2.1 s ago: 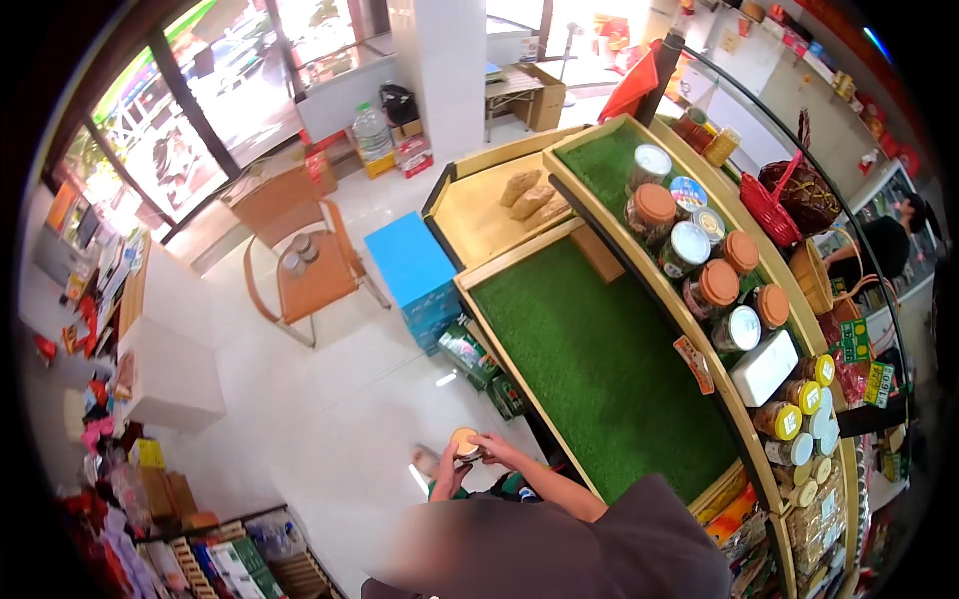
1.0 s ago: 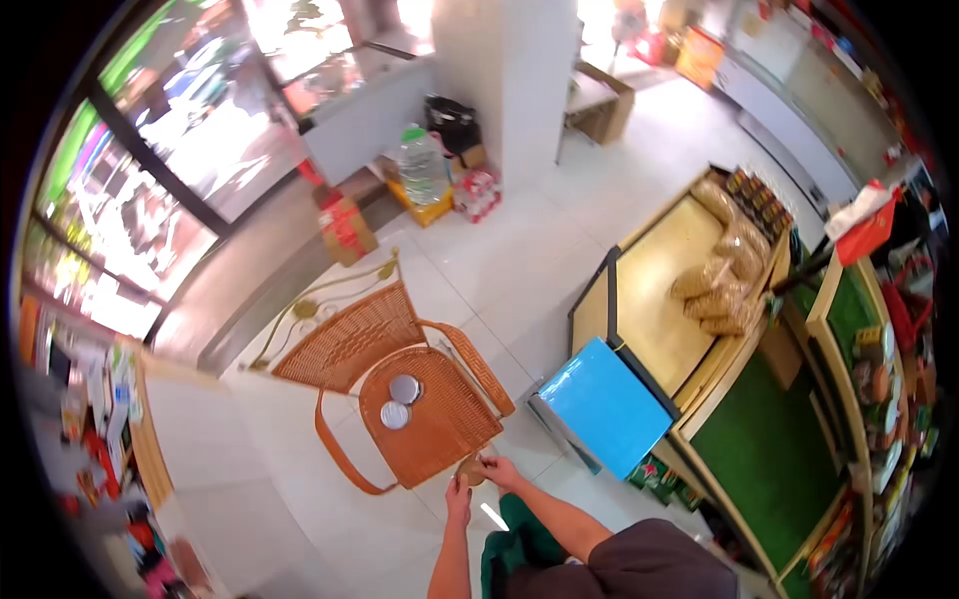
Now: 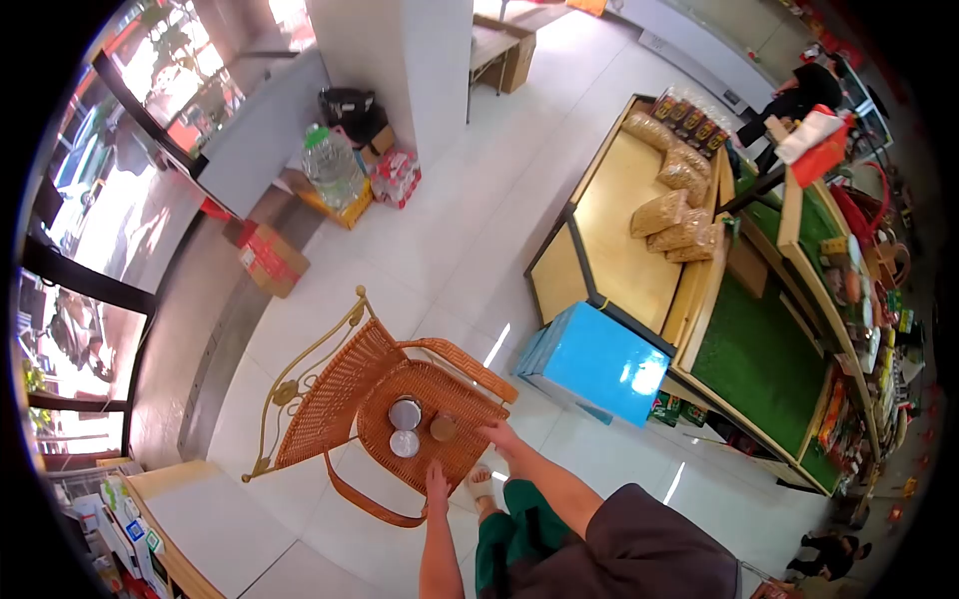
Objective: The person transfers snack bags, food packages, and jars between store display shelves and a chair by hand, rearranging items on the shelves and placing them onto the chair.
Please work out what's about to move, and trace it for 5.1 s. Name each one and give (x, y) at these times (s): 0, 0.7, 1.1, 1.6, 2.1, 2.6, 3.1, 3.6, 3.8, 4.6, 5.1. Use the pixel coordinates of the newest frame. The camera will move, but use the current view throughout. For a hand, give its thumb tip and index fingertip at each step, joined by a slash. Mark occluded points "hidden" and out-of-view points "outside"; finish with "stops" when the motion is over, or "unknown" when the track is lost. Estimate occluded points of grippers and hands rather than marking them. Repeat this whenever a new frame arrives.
clear snack bag with green print: hidden hidden hidden (835, 429) (835, 429) (835, 429) (835, 429) (835, 429) (835, 429) (834, 437) (831, 455)
left hand: (437, 463)/(434, 460) (537, 525)/(530, 519) (650, 527)/(639, 522) (710, 498)/(704, 495) (750, 460)/(742, 462) (794, 474)/(789, 474) (828, 460)/(825, 456) (831, 433)/(829, 429) (823, 430)/(817, 426) (833, 443)/(830, 437) (830, 461)/(826, 455)
right hand: (477, 429)/(477, 422) (619, 533)/(613, 530) (662, 553)/(655, 549) (700, 574)/(692, 571) (746, 555)/(739, 554) (772, 541)/(766, 541) (804, 518)/(798, 517) (817, 500)/(812, 500) (819, 485)/(814, 486) (830, 465)/(825, 465) (834, 459)/(827, 459)

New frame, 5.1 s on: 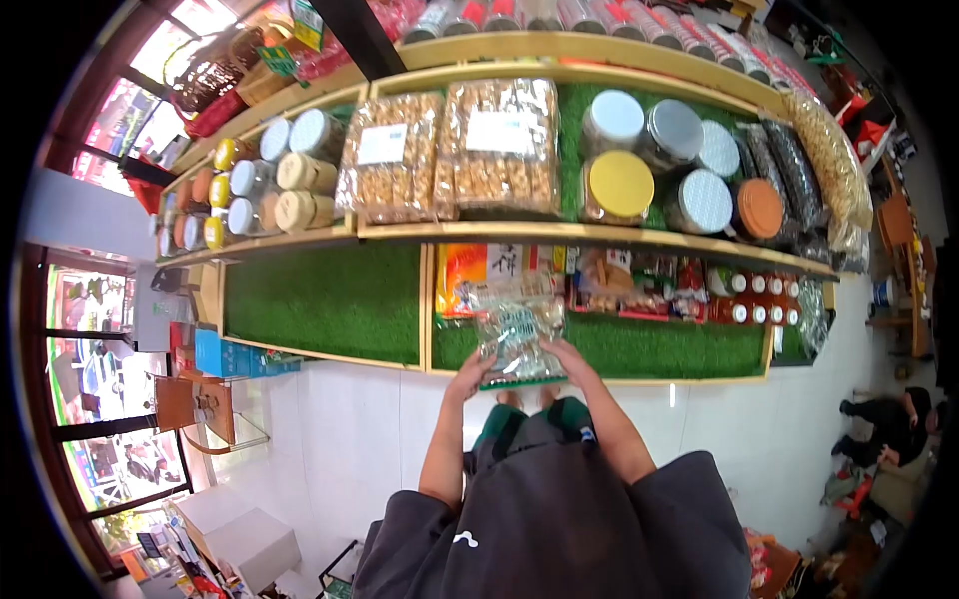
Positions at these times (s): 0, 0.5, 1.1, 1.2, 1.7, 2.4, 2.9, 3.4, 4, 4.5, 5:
clear snack bag with green print: (520, 338) (511, 342) (502, 333) (492, 335) (486, 332) (449, 333) (408, 357) (326, 424) (277, 446) (232, 437) (203, 431)
left hand: (495, 356)/(496, 343) (484, 349)/(492, 344) (472, 349)/(477, 332) (464, 350)/(469, 333) (463, 349)/(460, 331) (435, 354)/(423, 344) (401, 384)/(397, 375) (322, 453)/(326, 441) (279, 468)/(285, 459) (234, 455)/(241, 450) (206, 450)/(210, 444)
right hand: (545, 344)/(545, 343) (529, 370)/(536, 352) (533, 363)/(542, 343) (521, 364)/(527, 347) (516, 352)/(519, 341) (481, 340)/(480, 333) (437, 360)/(439, 357) (337, 425)/(339, 414) (279, 440)/(283, 436) (230, 427)/(236, 424) (198, 430)/(206, 420)

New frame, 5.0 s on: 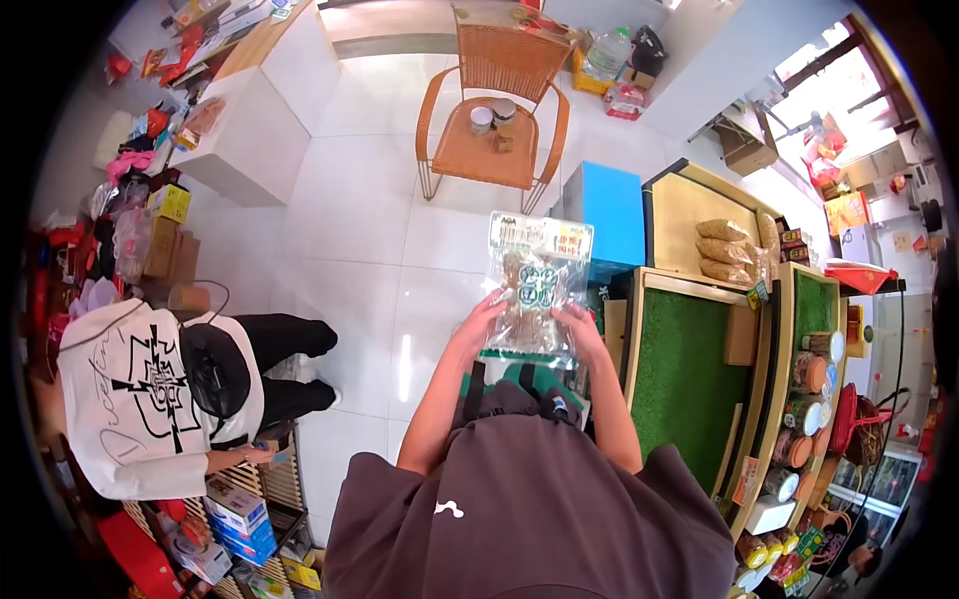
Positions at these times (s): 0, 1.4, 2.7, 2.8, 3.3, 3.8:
clear jar with white lid: (481, 120) (481, 120) (478, 117) (477, 118) (511, 99) (526, 127)
clear snack bag with green print: (536, 288) (511, 132) (453, 156) (452, 156) (457, 139) (461, 137)
left hand: (503, 303)/(505, 291) (490, 126)/(487, 127) (448, 148)/(439, 157) (449, 148)/(440, 156) (457, 133)/(448, 136) (459, 130)/(450, 136)
right hand: (556, 312)/(560, 304) (524, 136)/(522, 140) (481, 115)/(480, 102) (479, 117)/(480, 103) (505, 97)/(523, 85) (525, 125)/(534, 110)

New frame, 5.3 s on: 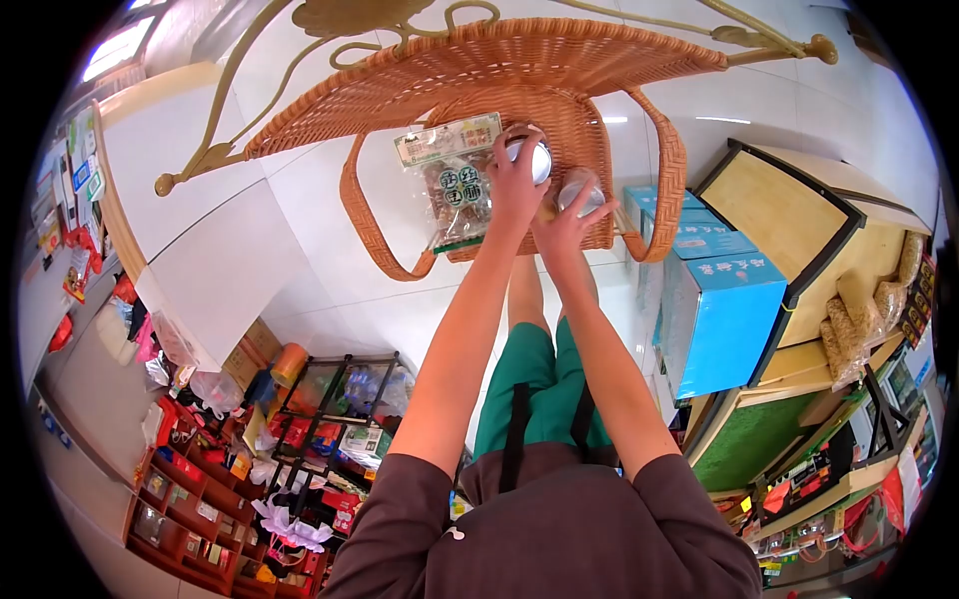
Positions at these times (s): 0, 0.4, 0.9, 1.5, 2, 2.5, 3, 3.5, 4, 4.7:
dark jar with silver lid: (526, 157) (526, 157) (527, 161) (529, 162) (529, 163) (530, 165) (527, 177) (518, 207) (515, 231) (511, 255)
right hand: (530, 202)/(592, 175) (535, 190)/(600, 179) (542, 218)/(594, 172) (540, 204)/(584, 172) (555, 201)/(602, 182) (554, 201)/(597, 176) (567, 216)/(605, 184) (558, 209)/(588, 180) (557, 216)/(591, 181) (565, 233)/(603, 183)

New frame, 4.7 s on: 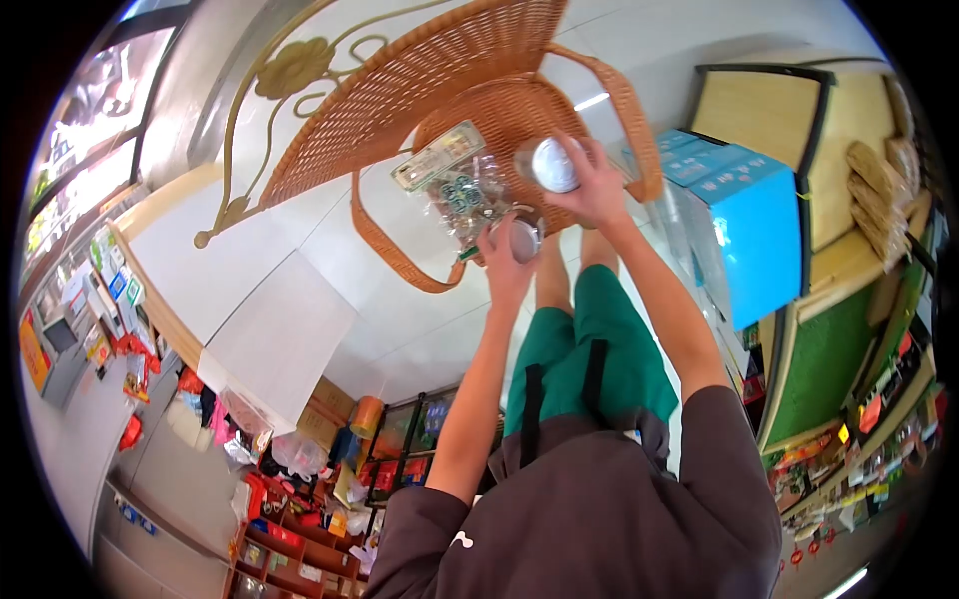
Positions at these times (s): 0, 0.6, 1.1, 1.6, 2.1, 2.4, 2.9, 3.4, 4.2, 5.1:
small jar with tan lid: hidden (787, 349) (795, 334) (800, 321) (787, 301) stops
dark jar with silver lid: (520, 235) (729, 270) (780, 251) stops
clear jar with white lid: (548, 163) (801, 286) (797, 251) (807, 266) stops
left hand: (539, 257)/(514, 216) (742, 317)/(778, 279) (801, 298)/(831, 266) (771, 322)/(788, 279) (611, 359)/(600, 348) (631, 382)/(621, 370) (689, 389)/(686, 379) (741, 473)/(742, 466) (784, 454)/(783, 448) (797, 467)/(794, 457)
right hand: (551, 193)/(562, 136) (797, 303)/(838, 292) (809, 287)/(836, 262) (827, 294)/(850, 281) (779, 351)/(776, 343) (710, 426)/(705, 423) (692, 464)/(689, 457) (646, 485)/(644, 479) (750, 479)/(748, 475) (783, 476)/(781, 468)

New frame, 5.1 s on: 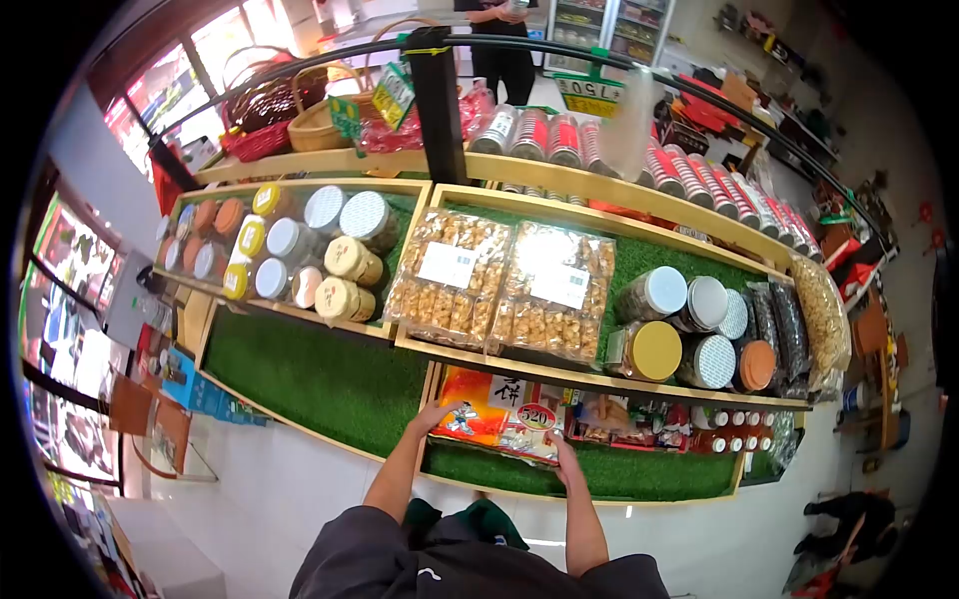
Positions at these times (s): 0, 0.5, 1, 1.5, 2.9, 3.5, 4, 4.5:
clear snack bag with green print: (164, 445) (164, 445) (164, 445) (164, 445) (164, 445) (164, 445) (160, 455) (132, 440)
large orange rice cracker bag: (501, 412) (439, 463) (279, 525) (227, 518) (148, 449) (163, 433) stops
left hand: (459, 402)/(457, 406) (392, 490)/(399, 483) (286, 569)/(291, 560) (240, 557)/(246, 552) (149, 474)/(154, 474) (165, 457)/(165, 461) (165, 457)/(167, 458) (135, 451)/(136, 451)
right hand: (552, 434)/(547, 435) (498, 501)/(500, 486) (318, 539)/(324, 523) (244, 507)/(250, 499) (154, 436)/(161, 428) (177, 425)/(177, 419) stops

